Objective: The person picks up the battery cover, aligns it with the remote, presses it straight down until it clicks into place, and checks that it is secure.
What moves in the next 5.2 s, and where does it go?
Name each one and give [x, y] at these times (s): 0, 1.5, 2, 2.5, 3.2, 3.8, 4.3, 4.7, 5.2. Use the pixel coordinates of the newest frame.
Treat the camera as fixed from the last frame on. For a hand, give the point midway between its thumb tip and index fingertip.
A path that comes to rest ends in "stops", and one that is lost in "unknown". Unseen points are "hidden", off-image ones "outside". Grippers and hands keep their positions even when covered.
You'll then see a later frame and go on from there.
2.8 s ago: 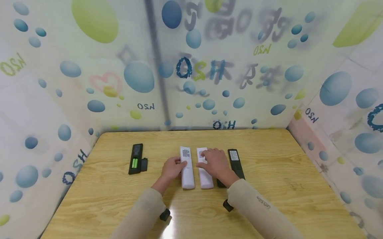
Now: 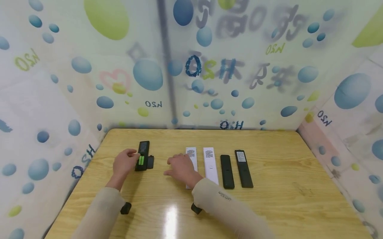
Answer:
black remote with green batteries: [142, 155] [143, 155] [145, 155] [147, 154] [157, 152] [170, 159] [175, 162] stops
black battery cover: [150, 162] [152, 163] [155, 166] [158, 166] [168, 162] [181, 164] [188, 168] [187, 168] [177, 169]
left hand: [134, 152] [138, 151] [141, 150] [143, 146] [153, 145] [166, 151] [170, 152] stops
right hand: [163, 169] [147, 162] [151, 166] [153, 161] [164, 157] [178, 160] [183, 163] [183, 164] [174, 165]

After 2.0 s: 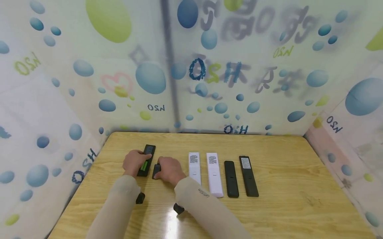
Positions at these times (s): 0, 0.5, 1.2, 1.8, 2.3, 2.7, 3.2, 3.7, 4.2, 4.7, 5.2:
black remote with green batteries: [147, 160] [149, 159] [159, 158] [173, 165] [177, 168] stops
black battery cover: [157, 171] [160, 172] [170, 168] [184, 171] [190, 175] [190, 175] [180, 176] [178, 177] [177, 179] stops
left hand: [142, 155] [145, 151] [155, 150] [168, 156] [172, 158] stops
right hand: [153, 172] [155, 167] [166, 163] [180, 166] [186, 169] [186, 170] [176, 172] [174, 172] [174, 174] [175, 175] [177, 172]

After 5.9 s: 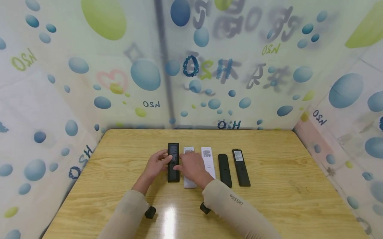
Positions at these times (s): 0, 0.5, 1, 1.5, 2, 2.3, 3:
right hand: [174, 165] [174, 166] [173, 165] [174, 165] [174, 167] [174, 168] [185, 161]

